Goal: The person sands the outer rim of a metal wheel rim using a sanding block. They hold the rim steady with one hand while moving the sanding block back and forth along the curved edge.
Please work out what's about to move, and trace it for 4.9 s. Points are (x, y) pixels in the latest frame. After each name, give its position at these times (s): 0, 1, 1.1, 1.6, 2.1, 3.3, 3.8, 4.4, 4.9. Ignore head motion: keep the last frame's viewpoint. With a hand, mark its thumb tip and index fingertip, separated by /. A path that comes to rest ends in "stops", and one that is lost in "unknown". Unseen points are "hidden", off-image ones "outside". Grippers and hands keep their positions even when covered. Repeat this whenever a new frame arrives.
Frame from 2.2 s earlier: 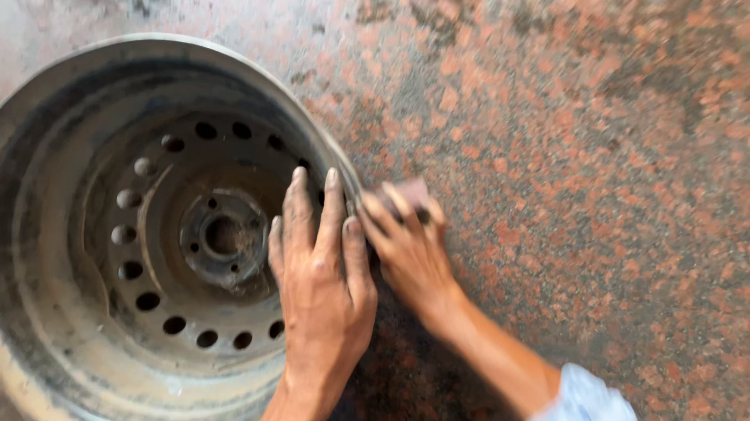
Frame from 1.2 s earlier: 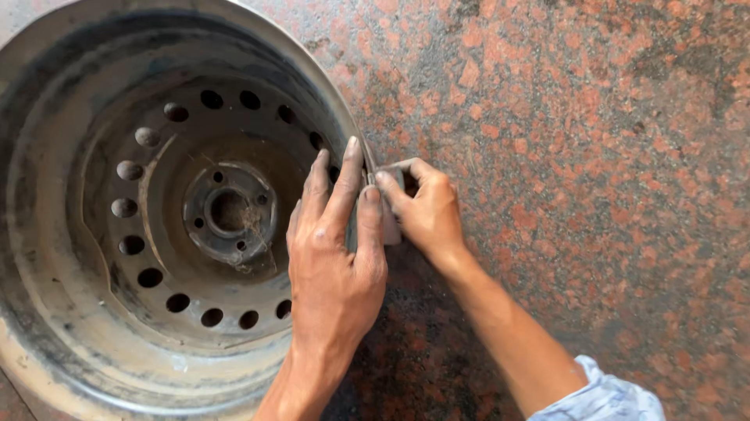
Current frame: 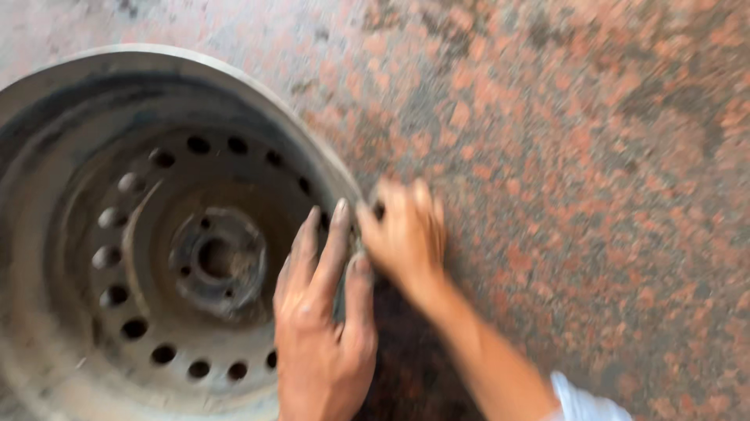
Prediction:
steel wheel rim: (173, 248) (174, 230) (166, 224) (176, 229) (175, 244) (186, 235) (177, 227) (182, 229) (191, 223)
folded piece of sandpaper: (377, 208) (369, 177) (379, 201) (350, 142) (381, 216) (368, 164) (382, 215) (372, 175) (377, 178)
right hand: (357, 188)/(377, 175) (342, 164)/(363, 161) (350, 180)/(369, 180) (344, 157)/(362, 149) (356, 192)/(374, 189) (349, 168)/(367, 167) (360, 198)/(378, 193) (347, 170)/(361, 155) (352, 180)/(370, 183)

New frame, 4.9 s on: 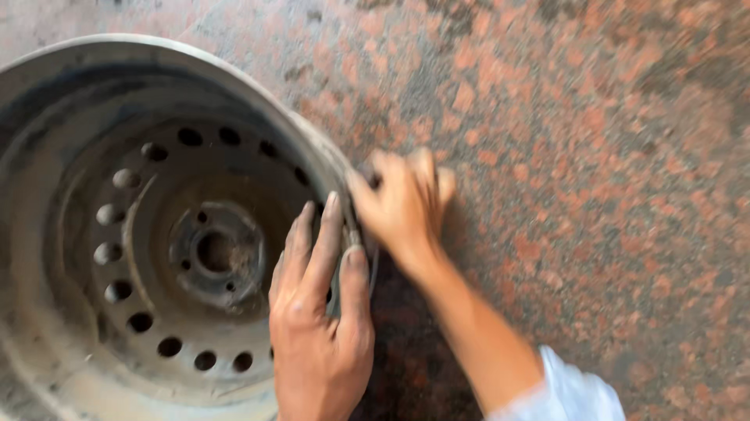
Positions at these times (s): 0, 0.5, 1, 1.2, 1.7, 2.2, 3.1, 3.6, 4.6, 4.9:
steel wheel rim: (173, 243) (173, 257) (141, 283) (145, 303) (231, 292) (188, 230) (196, 216) (192, 223) (192, 221) (187, 218)
folded piece of sandpaper: (371, 178) (342, 138) (400, 267) (418, 287) (400, 240) (391, 241) (333, 149) (372, 194) (346, 167) (333, 152)
left hand: (351, 261)/(330, 209) (359, 255)/(339, 202) (380, 319)/(327, 224) (383, 320)/(314, 233) (392, 270)/(346, 208) (363, 235)/(325, 180) (370, 245)/(321, 191) (366, 242)/(319, 191) (362, 248)/(315, 194) (362, 247)/(313, 194)
right hand: (346, 181)/(365, 183) (326, 144)/(348, 134) (403, 232)/(400, 235) (433, 248)/(420, 250) (383, 238)/(395, 236) (364, 218)/(384, 214) (329, 158)/(345, 154) (343, 184)/(363, 180) (330, 170)/(349, 165) (329, 164)/(347, 152)

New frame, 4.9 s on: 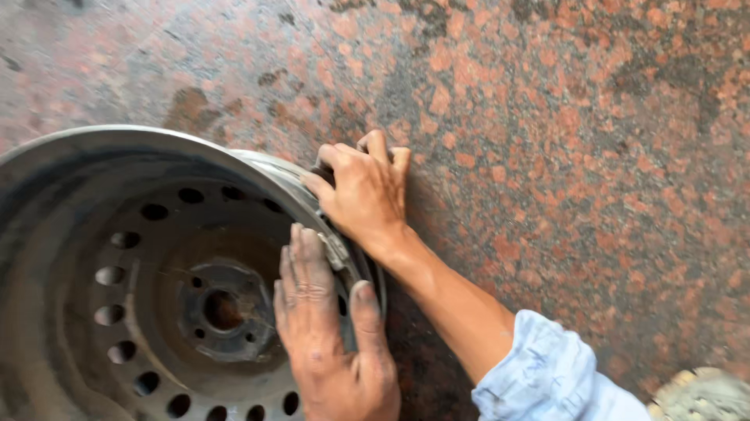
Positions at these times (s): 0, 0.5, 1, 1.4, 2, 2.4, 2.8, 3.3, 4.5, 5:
steel wheel rim: (182, 292) (175, 299) (172, 292) (166, 292) (172, 281) (165, 276) (167, 280) (182, 303) (193, 297) (191, 320)
folded piece of sandpaper: (325, 175) (380, 241) (354, 200) (330, 181) (403, 216) (397, 208) (357, 227) (375, 228) (348, 190) (391, 291)
left hand: (365, 293)/(309, 241) (365, 291)/(311, 239) (357, 288)/(304, 234) (359, 286)/(307, 235) (363, 291)/(309, 241) (363, 290)/(310, 243) (364, 289)/(310, 239) (362, 288)/(307, 235) (341, 246)/(290, 202) (332, 252)/(285, 208)
right hand: (321, 190)/(338, 173) (344, 223)/(367, 217) (335, 211)/(355, 205) (320, 189)/(337, 182) (335, 219)/(343, 208) (330, 214)/(334, 199) (345, 222)/(351, 211) (346, 226)/(364, 223) (345, 209)/(362, 202) (364, 257)/(384, 245)

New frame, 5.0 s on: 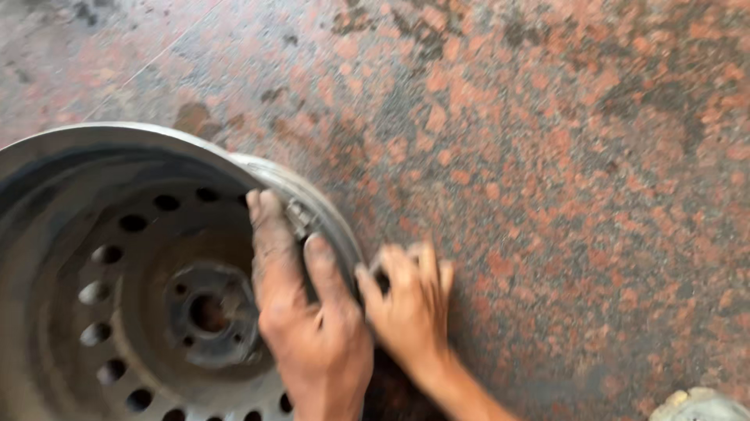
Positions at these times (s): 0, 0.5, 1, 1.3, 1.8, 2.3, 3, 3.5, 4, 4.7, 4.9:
steel wheel rim: (170, 292) (167, 272) (169, 283) (164, 275) (162, 280) (163, 266) (163, 267) (168, 270) (178, 262) (165, 292) (165, 292)
folded piece of sandpaper: (380, 278) (349, 198) (347, 197) (329, 181) (367, 247) (346, 193) (339, 203) (273, 136) (422, 294) (493, 341) (498, 377)
left hand: (319, 229)/(273, 184) (319, 221)/(267, 176) (311, 215)/(259, 169) (304, 210)/(252, 166) (284, 191)/(229, 148) (276, 193)/(225, 146) (283, 194)/(233, 151) (291, 194)/(242, 155) (296, 189)/(237, 138) (482, 380)/(474, 312) (479, 390)/(479, 345)
right hand: (353, 243)/(373, 231) (334, 208)/(352, 205) (324, 199)/(344, 196) (324, 192)/(343, 187) (338, 225)/(357, 206) (324, 203)/(340, 196) (314, 187)/(325, 176) (279, 148)/(283, 134) (426, 250)/(431, 259) (517, 329)/(487, 299) (524, 343)/(500, 311)

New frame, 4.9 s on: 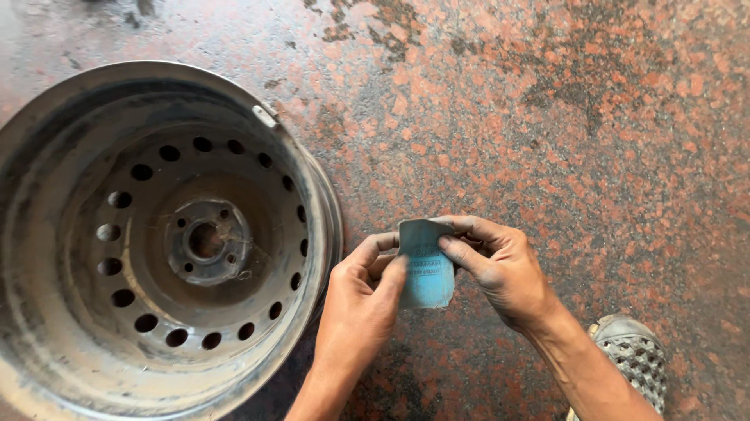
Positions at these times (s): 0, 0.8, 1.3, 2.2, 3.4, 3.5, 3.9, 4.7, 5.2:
steel wheel rim: (164, 240) (164, 240) (164, 240) (164, 240) (182, 224) (180, 220) (179, 217) (186, 217) (180, 214)
folded piece of sandpaper: (424, 264) (438, 272) (427, 240) (398, 197) (345, 195) (334, 166) (327, 153) (345, 203) (324, 152)
left hand: (406, 259)/(412, 239) (417, 258)/(418, 233) (410, 227)/(412, 220) (388, 209)/(388, 205) (304, 178)/(293, 153) (305, 179)/(293, 153) (302, 182)/(292, 155) (307, 181)/(290, 152) (306, 189)/(290, 158)
right hand: (445, 243)/(430, 224) (453, 232)/(443, 220) (432, 211)/(431, 205) (392, 191)/(390, 181) (321, 186)/(337, 185) (313, 169)/(330, 168) (316, 161)/(331, 164) (325, 191)/(338, 196) (317, 161)/(336, 165)

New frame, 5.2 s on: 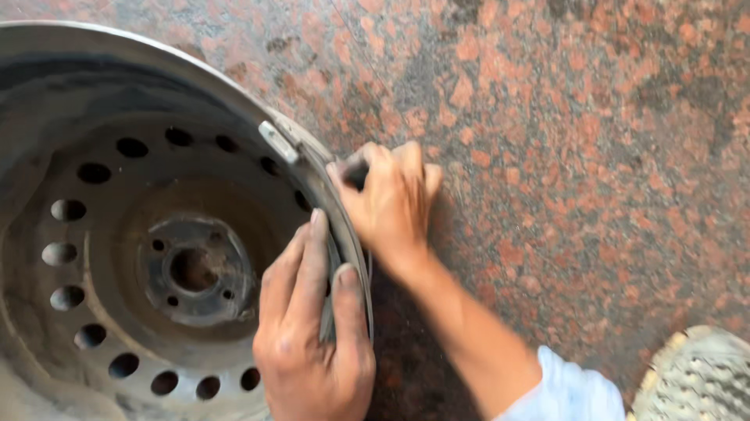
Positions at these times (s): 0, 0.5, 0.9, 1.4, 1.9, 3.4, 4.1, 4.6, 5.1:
steel wheel rim: (164, 246) (163, 257) (156, 260) (155, 253) (160, 265) (156, 273) (153, 264) (154, 258) (158, 263)
folded piece of sandpaper: (353, 173) (376, 229) (373, 242) (345, 178) (359, 207) (363, 231) (367, 225) (352, 194) (317, 156)
left hand: (345, 278)/(319, 229) (350, 276)/(321, 226) (366, 279)/(326, 219) (364, 278)/(328, 222) (366, 279)/(330, 224) (363, 287)/(326, 232) (361, 283)/(327, 228) (358, 283)/(322, 230) (365, 284)/(328, 229)
right hand: (344, 187)/(370, 190) (353, 209)/(372, 213) (354, 213)/(373, 203) (346, 183)/(351, 173) (350, 199)/(351, 181) (344, 209)/(357, 192) (347, 209)/(367, 199) (339, 190)/(348, 177) (317, 162)/(323, 154)

